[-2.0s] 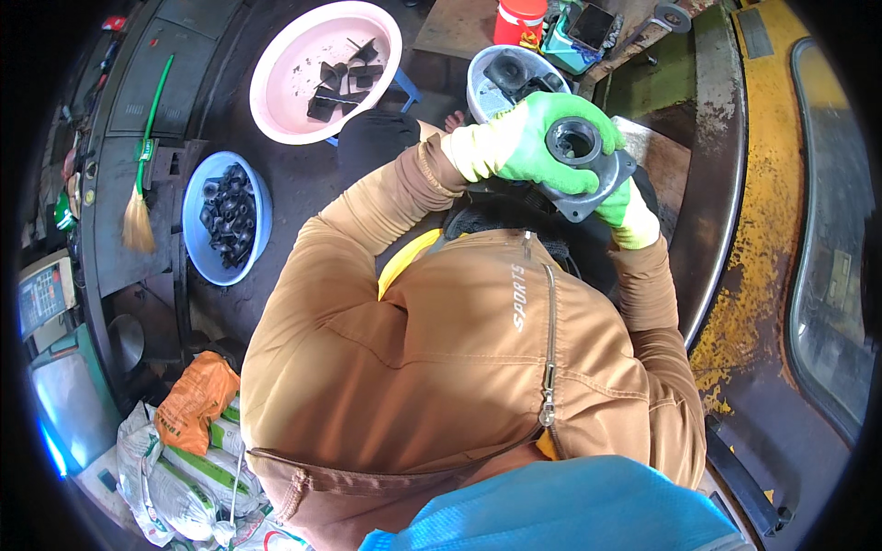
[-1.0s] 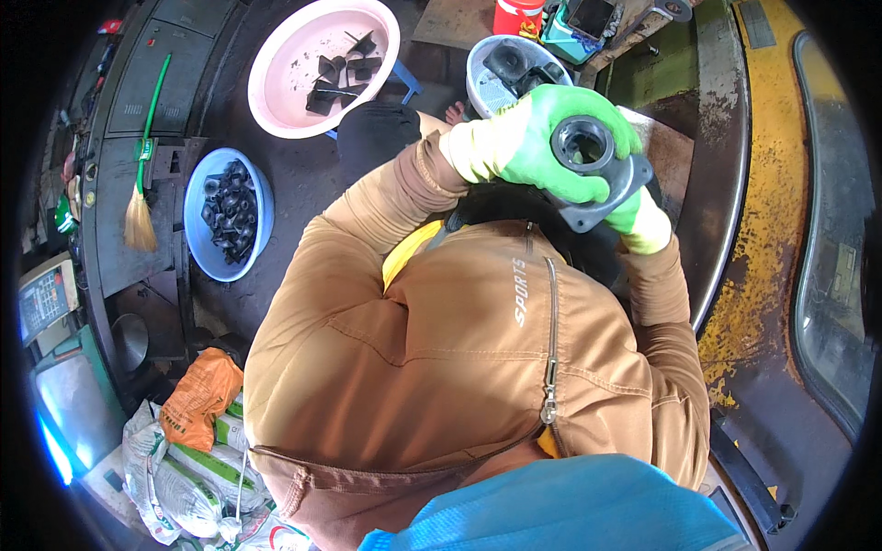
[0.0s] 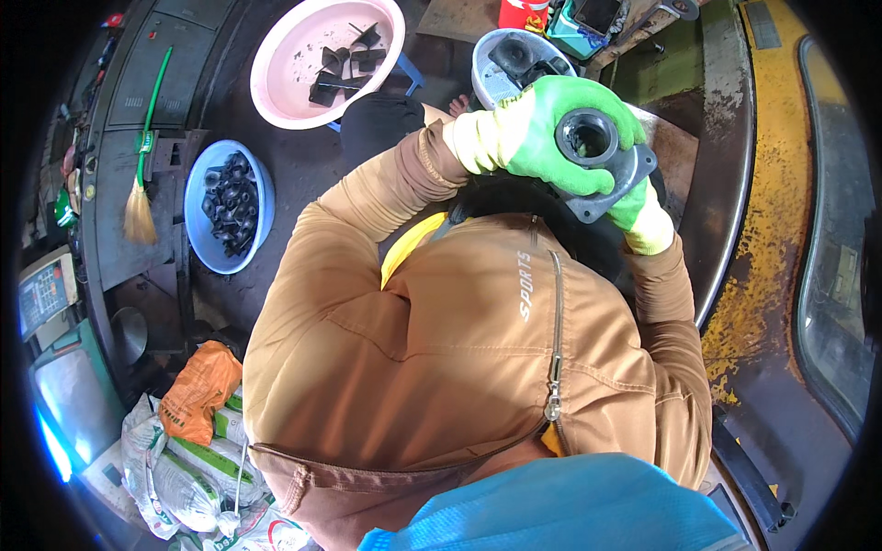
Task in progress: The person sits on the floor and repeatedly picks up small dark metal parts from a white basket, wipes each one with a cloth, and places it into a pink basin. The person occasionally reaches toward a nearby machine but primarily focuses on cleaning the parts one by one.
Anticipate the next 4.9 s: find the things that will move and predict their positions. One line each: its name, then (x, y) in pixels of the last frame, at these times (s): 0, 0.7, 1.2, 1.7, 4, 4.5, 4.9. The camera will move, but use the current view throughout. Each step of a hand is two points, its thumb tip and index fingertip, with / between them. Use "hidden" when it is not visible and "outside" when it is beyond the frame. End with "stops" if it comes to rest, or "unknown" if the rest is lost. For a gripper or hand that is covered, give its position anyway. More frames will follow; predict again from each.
black plastic horn part: (597, 156) (601, 120) (589, 149) (484, 21) hidden hidden hidden
black plastic horn part: hidden hidden hidden (540, 80) (540, 80) (559, 88) (581, 97)
black-handled trimming knife: hidden hidden hidden (601, 90) (597, 160) stops
left hand: (600, 183)/(625, 145) (621, 149)/(635, 93) (595, 178)/(622, 139) (532, 41)/outside (514, 79)/(525, 71) (547, 95)/(543, 90) (537, 110)/(522, 66)
right hand: (561, 183)/(567, 126) (632, 91)/(602, 68) (554, 182)/(556, 120) (602, 75)/(573, 84) (611, 131)/(594, 129) (601, 128)/(589, 132) (606, 117)/(599, 108)

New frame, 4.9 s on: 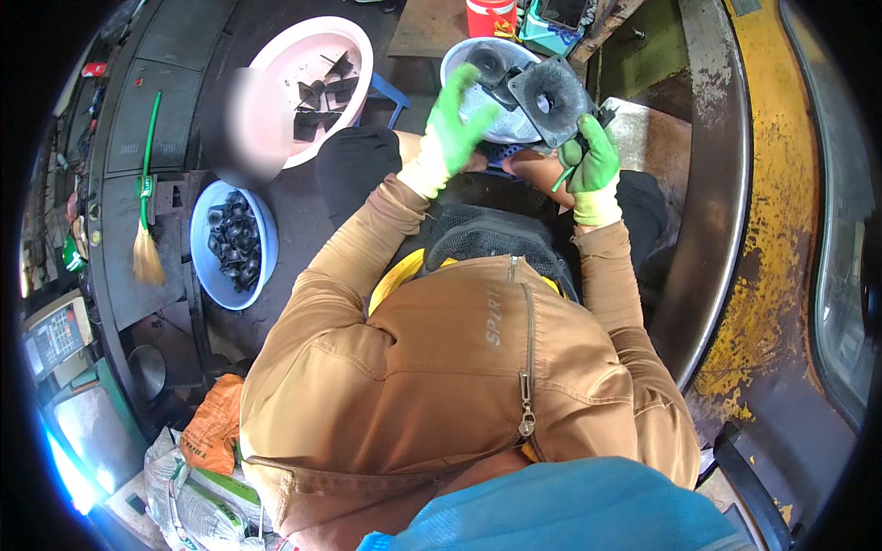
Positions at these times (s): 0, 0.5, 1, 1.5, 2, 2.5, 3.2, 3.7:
black plastic horn part: (550, 101) (550, 130) (553, 153) (549, 193) (564, 148) (548, 168) (561, 142) (545, 171)
left hand: (506, 122)/(484, 77) (566, 152)/(542, 87) (574, 171)/(578, 122) (542, 220)/(584, 190) (586, 167)/(578, 109) (568, 194)/(582, 141) (586, 174)/(586, 108) (563, 204)/(581, 146)
right hand: (583, 118)/(575, 109) (523, 162)/(540, 121) (515, 169)/(541, 123) (543, 178)/(525, 154) (533, 144)/(543, 113) (539, 189)/(538, 133) (521, 147)/(548, 104) (522, 202)/(524, 135)

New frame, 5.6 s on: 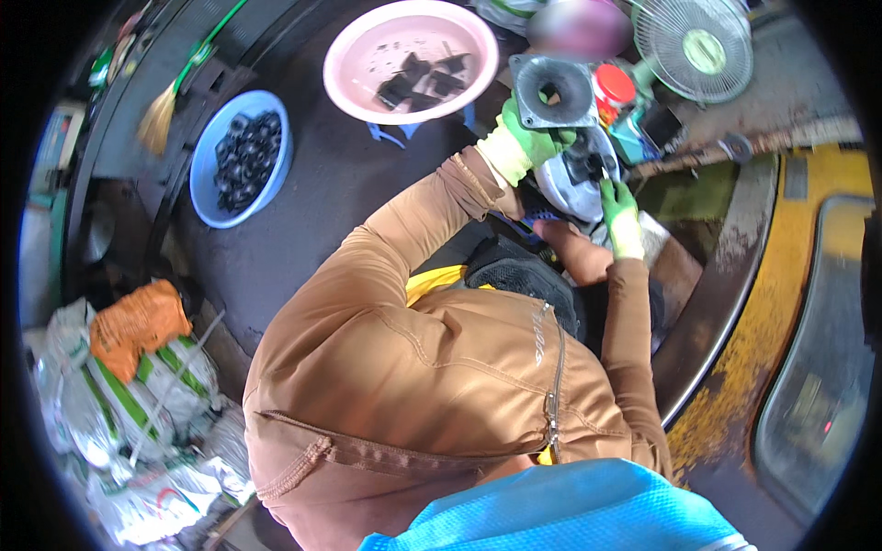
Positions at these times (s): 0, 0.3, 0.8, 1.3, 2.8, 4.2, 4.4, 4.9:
black plastic horn part: (554, 91) (421, 88) (283, 178) hidden hidden hidden hidden hidden
black plastic horn part: (575, 138) (575, 138) (575, 138) (575, 138) (620, 220) (645, 250) (639, 250) (618, 274)
black-handled trimming knife: (608, 179) (595, 200) (606, 234) (619, 240) hidden hidden hidden hidden
left hand: (536, 88)/(553, 84) (438, 105)/(438, 89) (298, 184)/(292, 184) (402, 52)/(429, 44) (625, 244)/(636, 203) (646, 270)/(666, 236) (638, 271)/(664, 243) (609, 295)/(636, 285)
right hand: (603, 181)/(608, 181) (589, 211)/(590, 202) (609, 208)/(599, 213) (634, 219)/(622, 217) (593, 232)/(607, 215) (640, 239)/(649, 212) (602, 253)/(635, 220) (582, 284)/(598, 242)

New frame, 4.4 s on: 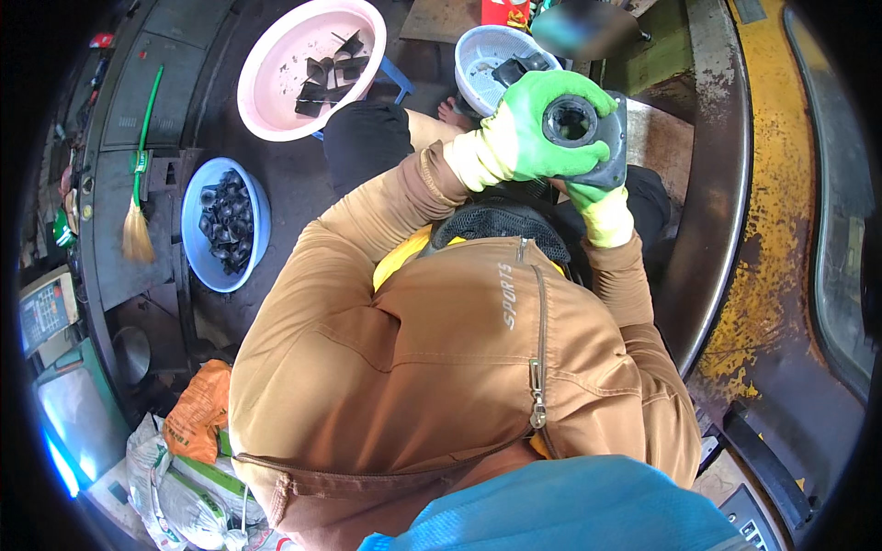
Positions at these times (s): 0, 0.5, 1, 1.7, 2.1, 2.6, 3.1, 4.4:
black plastic horn part: (580, 131) (572, 167) (588, 121) (575, 171) (455, 16) (304, 203) hidden hidden
black plastic horn part: (513, 70) (513, 70) (513, 70) (513, 70) (513, 70) (513, 70) (513, 70) (565, 104)
black-handled trimming knife: hidden hidden hidden hidden (550, 77) (564, 131) (568, 129) hidden
left hand: (592, 154)/(606, 110) (567, 195)/(598, 172) (598, 146)/(604, 83) (566, 197)/(599, 171) (496, 30)/outside (310, 208)/(295, 209) (228, 108)/(247, 83) (581, 114)/(562, 68)
right hand: (547, 152)/(567, 101) (548, 194)/(545, 142) (565, 123)/(575, 86) (546, 190)/(530, 145) (559, 61)/(543, 69) (558, 111)/(554, 122) (569, 105)/(557, 110) (576, 102)/(556, 76)

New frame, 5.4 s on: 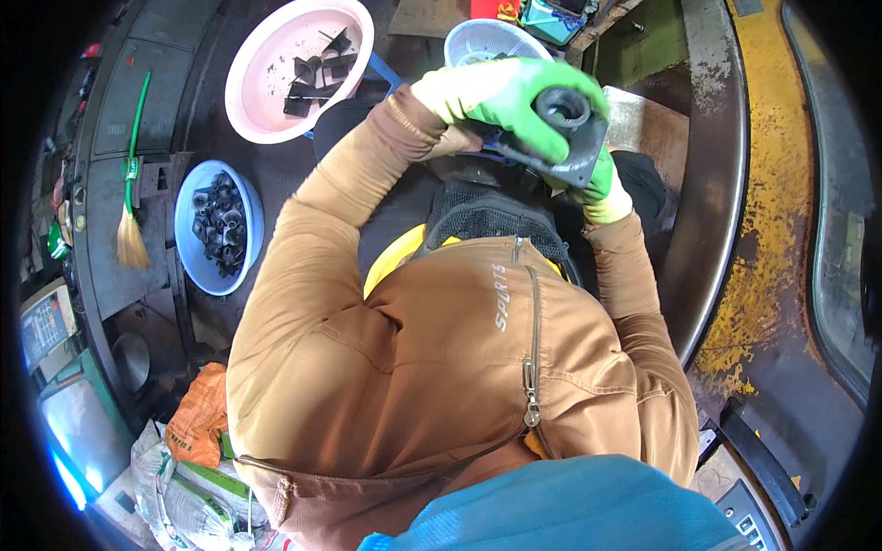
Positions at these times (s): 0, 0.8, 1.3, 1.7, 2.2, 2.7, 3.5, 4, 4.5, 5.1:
black plastic horn part: (562, 128) (571, 134) (577, 121) (566, 126) (552, 172) (582, 115) (553, 177) (384, 33) hidden hidden
black-handled trimming knife: hidden hidden hidden hidden hidden hidden hidden (559, 75) (591, 140) (547, 84)
left hand: (559, 160)/(601, 125) (579, 155)/(597, 119) (590, 145)/(602, 104) (577, 149)/(595, 113) (536, 201)/(589, 180) (598, 136)/(598, 85) (546, 204)/(588, 180) (360, 42)/(373, 27) (227, 174)/(223, 168) (555, 96)/(563, 71)
right hand: (557, 153)/(544, 105) (560, 144)/(554, 109) (529, 141)/(549, 95) (537, 160)/(544, 107) (519, 191)/(521, 126) (532, 115)/(561, 78) (537, 171)/(516, 142) (560, 88)/(566, 75) (591, 110)/(581, 106) (834, 355)/(845, 389)

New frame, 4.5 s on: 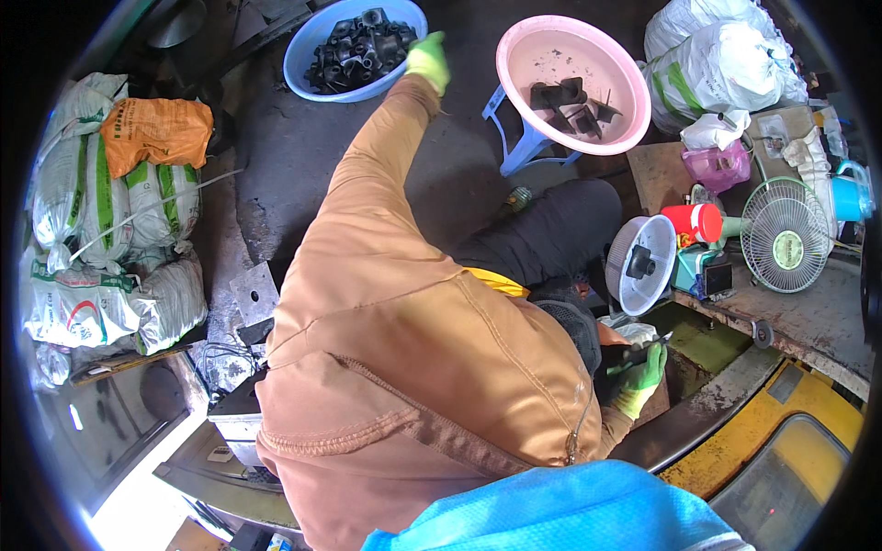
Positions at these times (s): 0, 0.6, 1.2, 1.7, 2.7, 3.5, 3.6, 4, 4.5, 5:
black plastic horn part: hidden hidden hidden hidden outside (767, 288) (690, 174) (551, 86) (573, 77) (573, 77)
black-handled trimming knife: (637, 358) (668, 318) (704, 261) (732, 293) (724, 176) (741, 216) (656, 125) (525, 61) (561, 102) (603, 161)
yellow sliding machine door with window: (765, 468) (765, 468) (765, 468) (789, 476) (806, 418) (806, 422) (799, 426) (798, 430) (804, 427) (801, 435)
left hand: (464, 57)/(466, 49) (677, 340)/(689, 331) (695, 278)/(689, 281) (720, 311)/(718, 308) (710, 194)/(702, 196) (714, 257)/(721, 251) (641, 168)/(651, 160) (542, 83)/(540, 87) (626, 179)/(639, 196) (602, 174)/(612, 192)
right hand: (658, 348)/(654, 338) outside outside (749, 509)/(741, 509) outside (791, 432)/(798, 451) (799, 439)/(793, 474) (796, 425)/(791, 465) (791, 383)/(790, 391) (793, 437)/(789, 446)

